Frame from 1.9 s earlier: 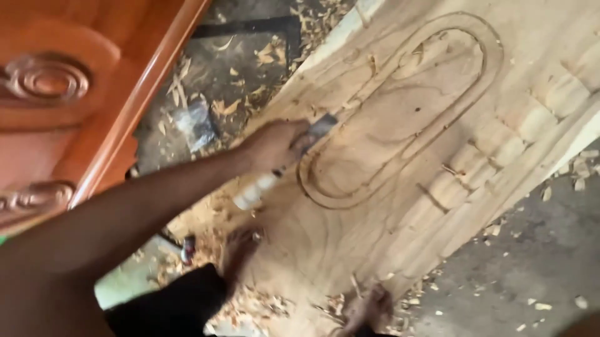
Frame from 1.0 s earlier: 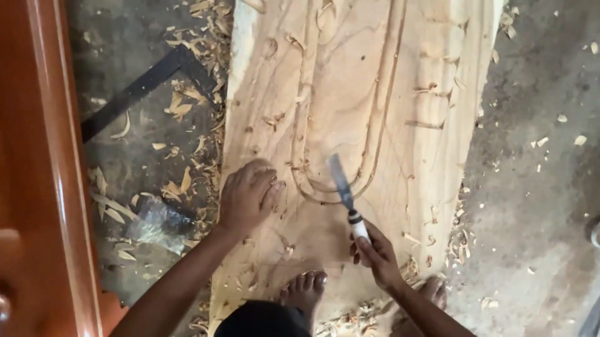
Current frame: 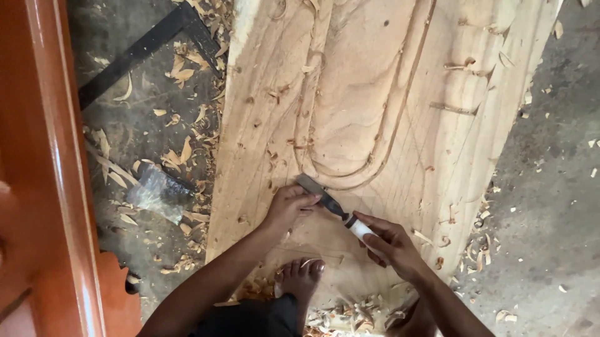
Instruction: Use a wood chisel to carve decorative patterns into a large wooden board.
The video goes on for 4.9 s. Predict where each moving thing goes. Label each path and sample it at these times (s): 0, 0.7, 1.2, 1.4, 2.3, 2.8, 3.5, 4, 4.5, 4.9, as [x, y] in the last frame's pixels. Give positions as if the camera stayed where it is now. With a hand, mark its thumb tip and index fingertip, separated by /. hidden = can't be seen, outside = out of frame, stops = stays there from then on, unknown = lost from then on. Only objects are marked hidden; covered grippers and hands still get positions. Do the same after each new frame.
white-handled wood chisel: [340, 213] [320, 212] [302, 207] [331, 224] [318, 218] [306, 206] [294, 201] [329, 203] [311, 203] [307, 203]
left hand: [316, 196]/[318, 197] [304, 186]/[310, 187] [277, 179]/[289, 174] [310, 205]/[316, 205] [304, 195]/[309, 195] [296, 182]/[305, 180] [284, 172]/[294, 178] [292, 159]/[291, 148] [304, 182]/[305, 186] [299, 176]/[301, 179]
right hand: [364, 238]/[355, 214] [334, 239]/[331, 215] [319, 235]/[322, 208] [346, 249]/[342, 224] [328, 247]/[328, 221] [313, 239]/[315, 213] [320, 244]/[321, 224] [324, 235]/[332, 207] [322, 234]/[321, 207] [315, 231]/[314, 204]

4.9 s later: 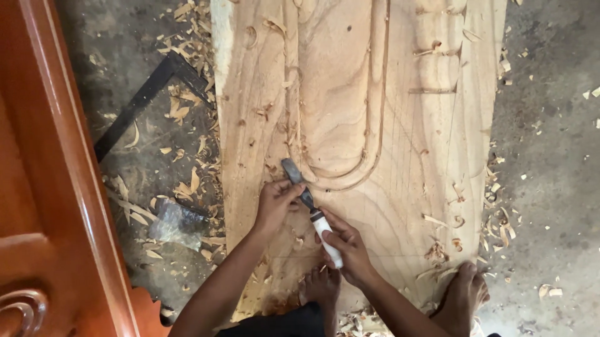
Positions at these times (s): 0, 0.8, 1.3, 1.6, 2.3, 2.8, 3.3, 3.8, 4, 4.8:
white-handled wood chisel: [313, 210] [294, 192] [301, 207] [297, 208] [285, 203] [279, 200] [260, 142] [298, 205] [297, 209] [285, 201]
left hand: [302, 186]/[305, 189] [283, 163]/[289, 165] [291, 186]/[293, 189] [288, 183]/[292, 187] [277, 172]/[285, 172] [276, 168]/[284, 172] [248, 108]/[254, 119] [292, 184]/[294, 187] [291, 182]/[293, 185] [284, 168]/[284, 176]
right hand: [324, 235]/[321, 210] [305, 218]/[307, 188] [312, 234]/[310, 209] [306, 235]/[305, 208] [287, 230]/[292, 202] [277, 226]/[284, 200] [263, 186]/[272, 146] [305, 237]/[306, 211] [304, 236]/[305, 210] [285, 225]/[292, 199]

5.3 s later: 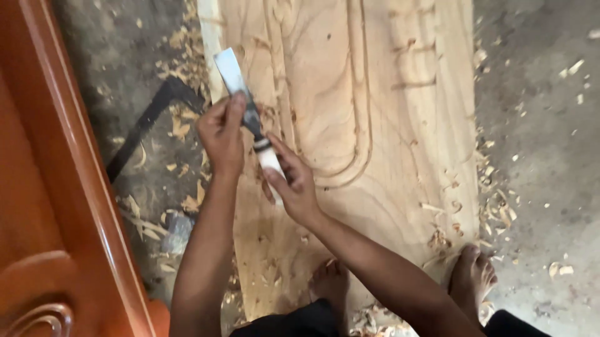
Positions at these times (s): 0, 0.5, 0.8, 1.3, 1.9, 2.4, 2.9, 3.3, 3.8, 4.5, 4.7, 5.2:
white-handled wood chisel: [257, 134] [295, 203] [292, 202] [364, 170] [357, 171] [318, 220] [314, 211] [409, 187] [411, 179] [376, 188] [379, 181] [417, 115]
left hand: [245, 110]/[251, 115] [293, 183]/[289, 191] [289, 178]/[289, 184] [284, 189]/[289, 179] [333, 234]/[344, 219] [305, 205]/[317, 208] [297, 204]/[306, 200] [330, 208]/[327, 191] [307, 193]/[311, 185] [254, 126]/[254, 121] [269, 138]/[263, 113] [269, 147]/[271, 124]
right hand: [270, 174]/[272, 140] [302, 228]/[302, 203] [298, 224]/[298, 199] [359, 200]/[361, 178] [360, 209]/[368, 174] [330, 254]/[329, 222] [322, 242]/[326, 211] [388, 214]/[398, 189] [395, 195]/[402, 170] [364, 207]/[369, 184] [362, 200]/[369, 177] [397, 135]/[413, 111]

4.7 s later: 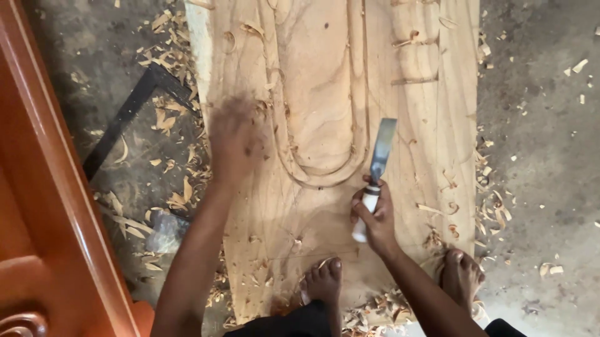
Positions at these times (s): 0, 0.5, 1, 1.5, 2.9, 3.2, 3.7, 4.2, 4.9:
white-handled wood chisel: [374, 183] [419, 113] [412, 122] [391, 135] [385, 139] [319, 183] [348, 220] [278, 189] [277, 195]
left hand: [258, 132]/[252, 104] [259, 141]/[261, 116] [265, 144]/[264, 86] [250, 119]/[254, 88] [282, 117]/[287, 65] [306, 170]/[303, 165] [319, 218]/[324, 196] [259, 192]/[272, 181] [265, 193]/[268, 186]
right hand: [355, 202]/[365, 177] [397, 134]/[415, 109] [392, 142]/[409, 116] [377, 158]/[392, 131] [365, 152]/[378, 140] [315, 203]/[324, 182] [332, 217]/[342, 211] [313, 192]/[294, 198] [308, 196]/[294, 207]

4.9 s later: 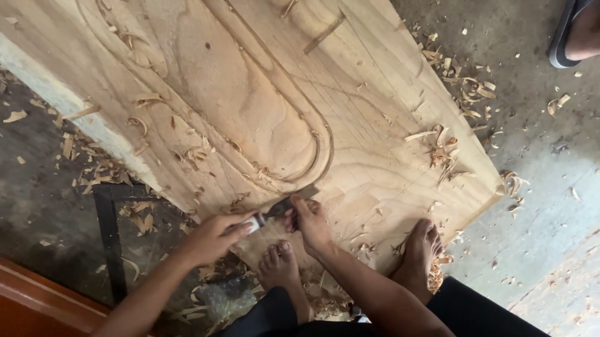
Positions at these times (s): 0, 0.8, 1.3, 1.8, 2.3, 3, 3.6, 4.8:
white-handled wood chisel: [265, 216] [255, 219] [259, 219] [276, 220] [266, 222] [274, 225] [308, 212] [286, 229]
left hand: [250, 228]/[254, 214] [239, 233]/[247, 216] [244, 231]/[247, 220] [262, 233]/[266, 216] [254, 235]/[260, 214] [260, 239]/[265, 220] [291, 223]/[298, 198] [272, 247]/[275, 228]
right hand: [293, 196]/[288, 214] [289, 201]/[283, 220] [289, 200]/[286, 216] [301, 197]/[300, 212] [292, 202]/[290, 220] [298, 200]/[301, 217] [337, 185]/[327, 193] [307, 201]/[300, 210]

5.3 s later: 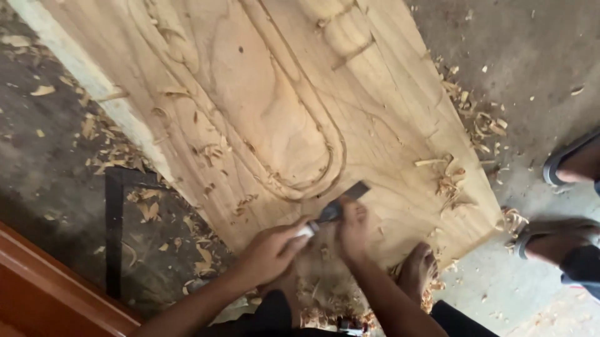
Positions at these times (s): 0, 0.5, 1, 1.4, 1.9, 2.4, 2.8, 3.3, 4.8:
white-handled wood chisel: [318, 222] [289, 222] [299, 230] [346, 210] [295, 219] [304, 222] [308, 227] [337, 209] [315, 221]
left hand: [306, 236]/[311, 212] [276, 236]/[281, 215] [289, 245]/[289, 227] [325, 226]/[332, 198] [282, 232]/[287, 210] [293, 236]/[296, 218] [301, 243]/[301, 220] [324, 236]/[324, 205] [307, 237]/[307, 214]
right hand: [344, 198]/[336, 202] [315, 200]/[307, 210] [321, 202]/[314, 210] [371, 186]/[364, 194] [316, 195]/[307, 209] [326, 199]/[321, 205] [327, 196]/[321, 205] [357, 182]/[348, 195] [336, 191]/[329, 201]

